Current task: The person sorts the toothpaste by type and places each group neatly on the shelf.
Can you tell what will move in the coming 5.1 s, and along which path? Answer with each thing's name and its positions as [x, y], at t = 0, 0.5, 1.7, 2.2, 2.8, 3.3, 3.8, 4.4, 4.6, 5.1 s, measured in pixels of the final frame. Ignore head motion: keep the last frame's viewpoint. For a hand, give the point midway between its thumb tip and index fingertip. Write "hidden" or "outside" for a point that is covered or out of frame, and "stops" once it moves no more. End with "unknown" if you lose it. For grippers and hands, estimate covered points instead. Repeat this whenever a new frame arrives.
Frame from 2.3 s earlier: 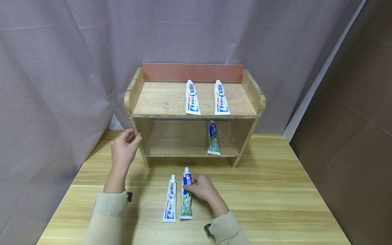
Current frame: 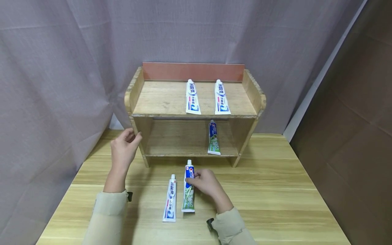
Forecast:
blue and green toothpaste tube: [189, 187] [189, 186] [188, 182] [189, 179] [189, 175] [188, 173] [188, 169] [187, 163] stops
right hand: [196, 180] [196, 180] [196, 175] [196, 173] [196, 169] [195, 166] [195, 162] [194, 157] stops

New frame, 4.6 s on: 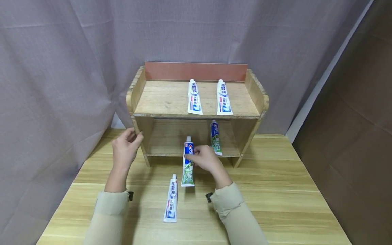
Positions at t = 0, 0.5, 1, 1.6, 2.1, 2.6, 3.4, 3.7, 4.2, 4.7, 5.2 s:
blue and green toothpaste tube: [188, 163] [189, 161] [189, 157] [190, 150] [190, 144] [191, 140] stops
right hand: [195, 157] [196, 156] [196, 152] [197, 145] [197, 139] [198, 136] [198, 133] [198, 135] [197, 137] [198, 140] [199, 142]

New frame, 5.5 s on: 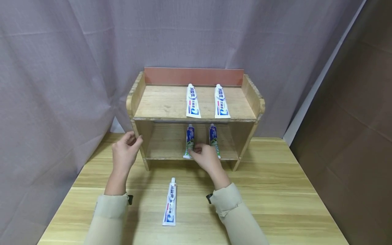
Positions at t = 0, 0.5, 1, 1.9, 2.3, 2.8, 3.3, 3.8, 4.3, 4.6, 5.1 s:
white toothpaste tube: [171, 203] [171, 203] [171, 203] [171, 202] [171, 203] [172, 203] [172, 203] [172, 203] [173, 203] [173, 195] [174, 183]
right hand: [198, 149] [200, 155] [196, 170] [177, 193] [178, 198] [179, 200] [179, 199] [180, 199] [179, 198] [179, 190] [180, 178]

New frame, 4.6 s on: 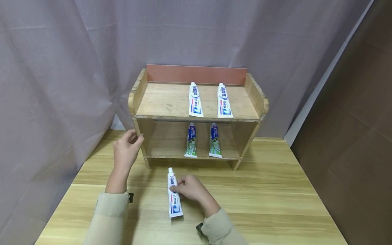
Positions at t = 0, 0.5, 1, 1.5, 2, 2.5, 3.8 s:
white toothpaste tube: [174, 194] [175, 182] [176, 174] [176, 167] [172, 153] [173, 135] [165, 97]
right hand: [180, 189] [181, 177] [182, 169] [182, 161] [178, 149] [179, 130] [174, 95]

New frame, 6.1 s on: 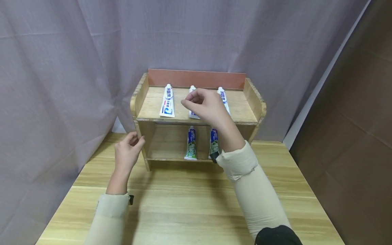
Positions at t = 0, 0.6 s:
right hand: [192, 102] [213, 144]

